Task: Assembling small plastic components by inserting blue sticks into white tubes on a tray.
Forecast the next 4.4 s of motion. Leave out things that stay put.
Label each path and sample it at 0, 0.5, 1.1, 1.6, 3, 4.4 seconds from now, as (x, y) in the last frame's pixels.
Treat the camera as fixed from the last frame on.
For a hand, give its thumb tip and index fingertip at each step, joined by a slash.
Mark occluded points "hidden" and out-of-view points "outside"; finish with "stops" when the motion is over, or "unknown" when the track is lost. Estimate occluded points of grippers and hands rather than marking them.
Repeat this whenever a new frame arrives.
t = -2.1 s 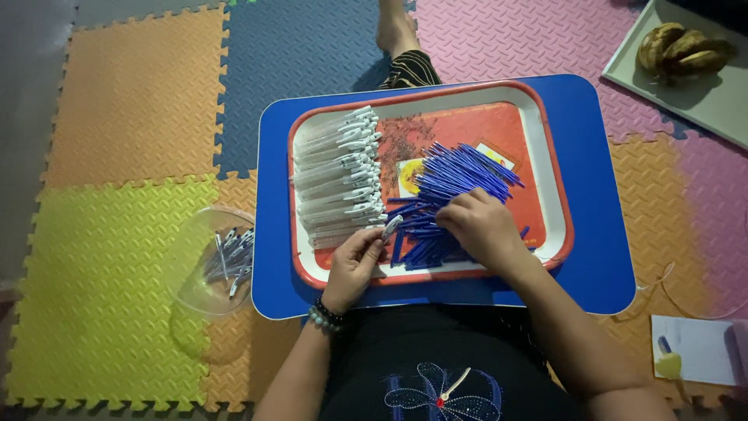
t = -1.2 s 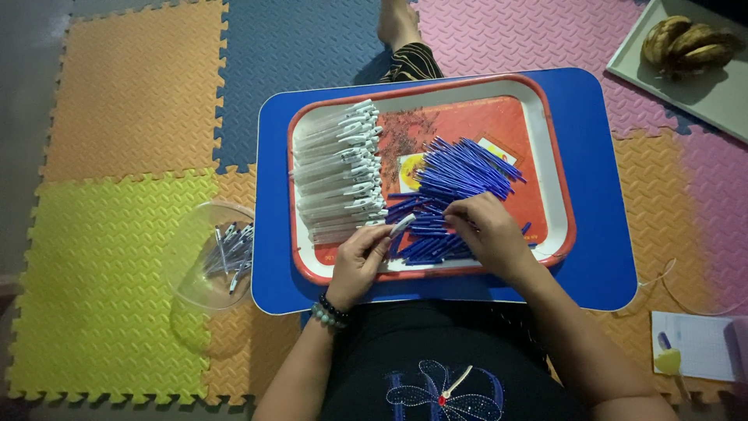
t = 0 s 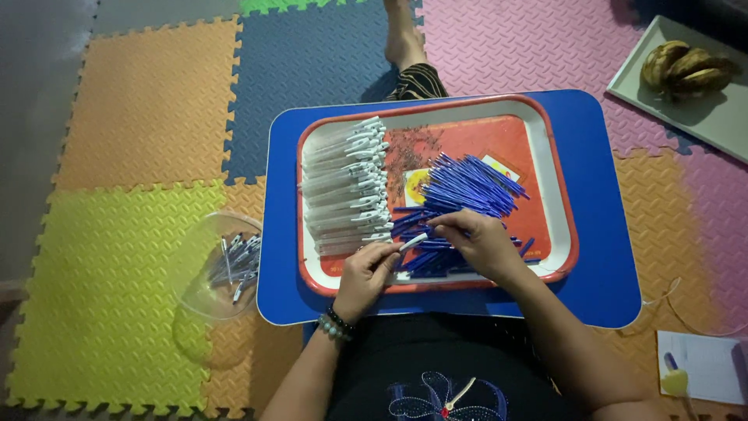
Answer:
white and clear pen barrel: hidden hidden hidden hidden (356, 249) (373, 229)
left hand: (399, 254)/(405, 247) (401, 256)/(407, 248) (399, 258)/(405, 250) (395, 256)/(402, 251) (363, 254)/(360, 246) (368, 240)/(374, 229)
right hand: (438, 228)/(433, 223) (436, 231)/(434, 229) (430, 233)/(436, 240) (426, 239)/(425, 236) (411, 197)/(415, 189) (422, 196)/(419, 190)

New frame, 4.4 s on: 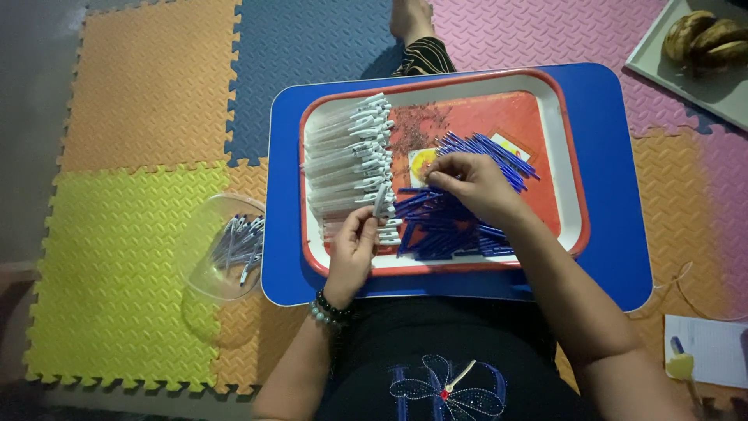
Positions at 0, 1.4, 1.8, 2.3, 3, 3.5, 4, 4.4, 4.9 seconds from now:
white and clear pen barrel: (378, 210) (377, 188) (382, 191) (397, 198) (409, 223) (399, 222) (396, 224) (401, 227) (408, 235)
long blue ink refill: hidden hidden hidden hidden hidden hidden (466, 185) (462, 192) (465, 206)
left hand: (373, 221)/(379, 210) (411, 198)/(396, 183) (410, 203)/(397, 185) (403, 204)/(406, 193) (410, 230)/(420, 213) (398, 232)/(403, 211) (395, 234)/(397, 212) (401, 236)/(401, 215) (406, 242)/(414, 224)
right hand: (428, 176)/(426, 169) (416, 192)/(419, 190) (418, 191)/(418, 195) (445, 167)/(445, 165) (434, 200)/(433, 199) (495, 187)/(499, 179) (498, 184)/(502, 177) (502, 185)/(502, 184) (498, 188)/(494, 188)

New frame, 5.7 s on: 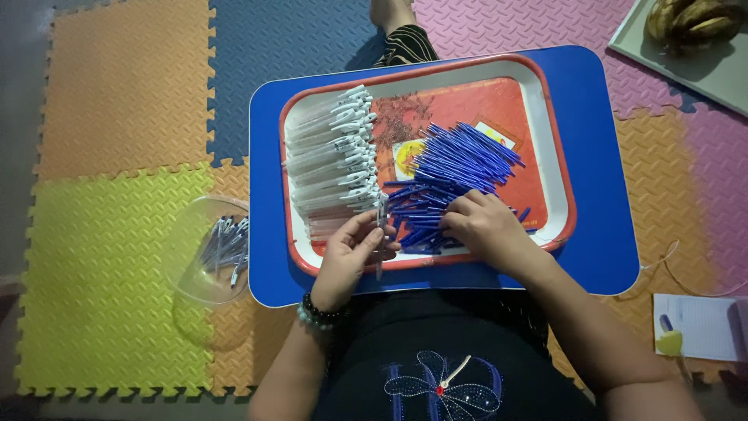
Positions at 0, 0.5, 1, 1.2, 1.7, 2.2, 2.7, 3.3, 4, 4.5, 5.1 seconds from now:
white and clear pen barrel: (381, 229) (390, 230) (391, 233) (391, 233) (394, 238) (395, 237) (396, 238) (396, 245) (398, 247) (395, 239) (395, 246)
left hand: (379, 231)/(384, 211) (390, 236)/(394, 217) (387, 240)/(394, 222) (386, 240)/(393, 223) (394, 243)/(399, 234) (391, 243)/(398, 233) (394, 242)/(401, 233) (393, 251)/(403, 242) (395, 254)/(405, 244) (389, 248)/(393, 235) (386, 255)/(393, 246)
right hand: (442, 229)/(447, 223) (445, 211)/(447, 203) (448, 211)/(448, 205) (449, 212)/(446, 207) (441, 213)/(439, 200) (432, 221)/(428, 208) (427, 220)/(426, 220) (421, 228)/(424, 228) (423, 228)/(423, 229) (432, 213)/(429, 209) (432, 208)/(426, 213)

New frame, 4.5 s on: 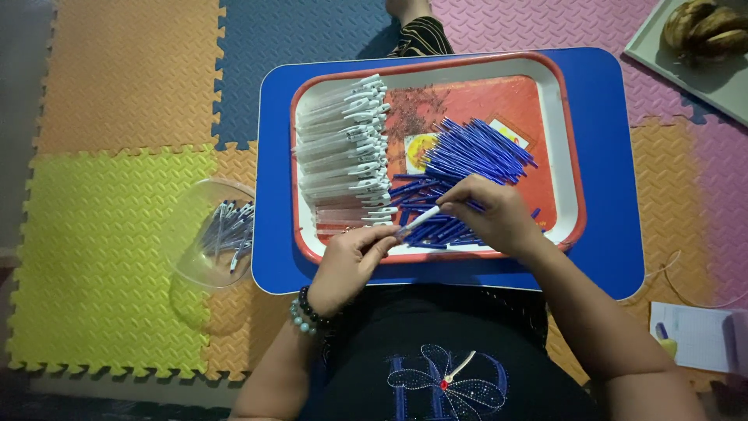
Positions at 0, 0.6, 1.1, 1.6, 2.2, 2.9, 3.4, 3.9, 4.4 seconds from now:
white and clear pen barrel: (404, 230) (403, 238) (372, 221) hidden hidden hidden hidden hidden hidden
white and clear pen barrel: hidden hidden hidden hidden (370, 228) (395, 221) (392, 217) (394, 212) (397, 213)
left hand: (397, 238)/(402, 226) (394, 246)/(401, 237) (362, 235)/(371, 223) (208, 229)/(194, 218) (367, 235)/(373, 224) (390, 230)/(396, 218) stops
right hand: (444, 206)/(441, 201) (442, 201)/(436, 206) (442, 188)/(437, 186) (419, 175)/(432, 178) (426, 189)/(422, 179) (424, 199)/(428, 185) (478, 166)/(476, 161) (492, 169)/(488, 168) (494, 174)/(484, 174)

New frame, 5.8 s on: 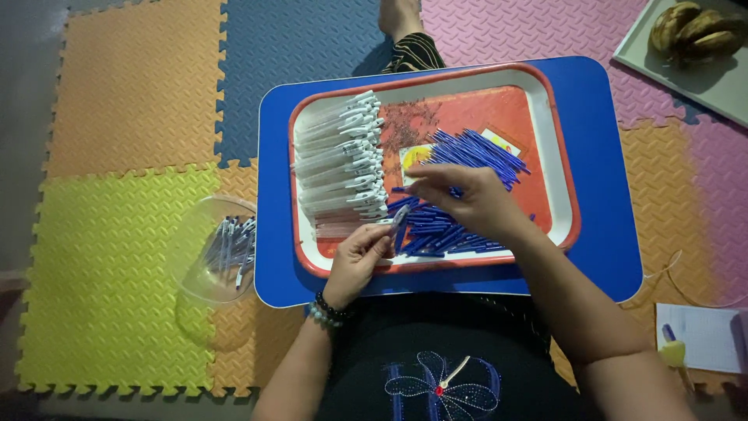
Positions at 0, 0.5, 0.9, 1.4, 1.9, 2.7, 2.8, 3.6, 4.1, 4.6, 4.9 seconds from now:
white and clear pen barrel: (393, 227) (390, 219) (393, 223) (399, 227) (403, 233) (403, 239) (403, 241) (269, 216) hidden hidden hidden
white and clear pen barrel: hidden hidden hidden hidden hidden hidden hidden hidden hidden (357, 232) (374, 234)
short blue plastic stick: hidden hidden (424, 198) (434, 200) (435, 209) hidden hidden hidden hidden hidden hidden
left hand: (386, 235)/(391, 225) (386, 233)/(389, 222) (390, 236)/(392, 223) (394, 238)/(399, 226) (395, 242)/(401, 230) (397, 251)/(404, 242) (396, 254)/(403, 244) (270, 228)/(270, 218) (299, 240)/(307, 228) (353, 241)/(360, 234) (370, 238)/(374, 232)
right hand: (418, 192)/(407, 172) (445, 185)/(446, 180) (436, 201)/(436, 195) (447, 196)/(444, 183) (438, 206)/(434, 197) (430, 218)/(427, 214) (429, 219)/(426, 218) (432, 178)/(430, 173) (396, 188)/(404, 192) (415, 195)/(412, 191) (416, 210)/(414, 206)

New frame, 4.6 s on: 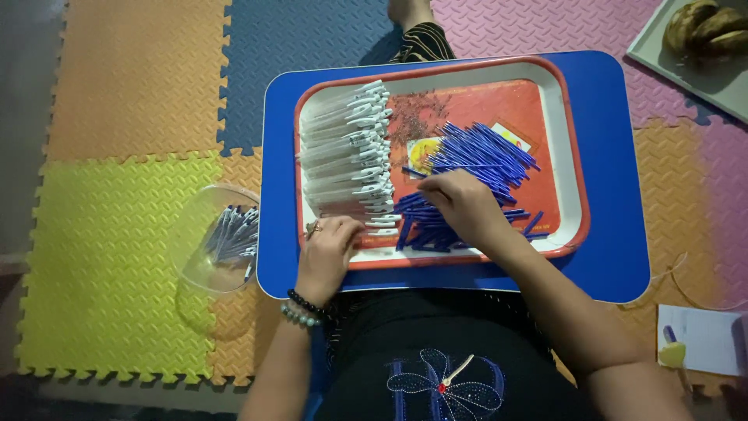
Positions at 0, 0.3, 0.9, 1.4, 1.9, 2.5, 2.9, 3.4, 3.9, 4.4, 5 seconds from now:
white and clear pen barrel: (362, 227) (380, 229) (389, 230) (390, 227) (392, 224) (385, 220) (386, 221) (402, 229) (387, 216) (394, 217) (399, 221)
long blue ink refill: hidden hidden hidden hidden hidden (440, 186) (440, 193) (444, 202) hidden hidden hidden
short blue plastic stick: hidden hidden hidden hidden hidden hidden hidden hidden hidden (458, 191) (439, 198)
left hand: (358, 236)/(365, 228) (376, 233)/(380, 227) (383, 235)/(387, 230) (383, 231)/(386, 224) (385, 229)/(388, 224) (378, 229)/(382, 221) (378, 229)/(382, 221) (395, 234)/(400, 228) (381, 225)/(387, 215) (387, 227)/(392, 215) (390, 230)/(397, 221)
right hand: (423, 191)/(420, 186) (425, 205)/(423, 202) (425, 207)/(423, 206) (495, 165)/(493, 163) (451, 201)/(445, 199) (475, 181)/(473, 178) (478, 184)/(475, 183) (461, 189)/(466, 183) (496, 192)/(499, 185) (472, 200)/(468, 194) (455, 201)/(453, 195)

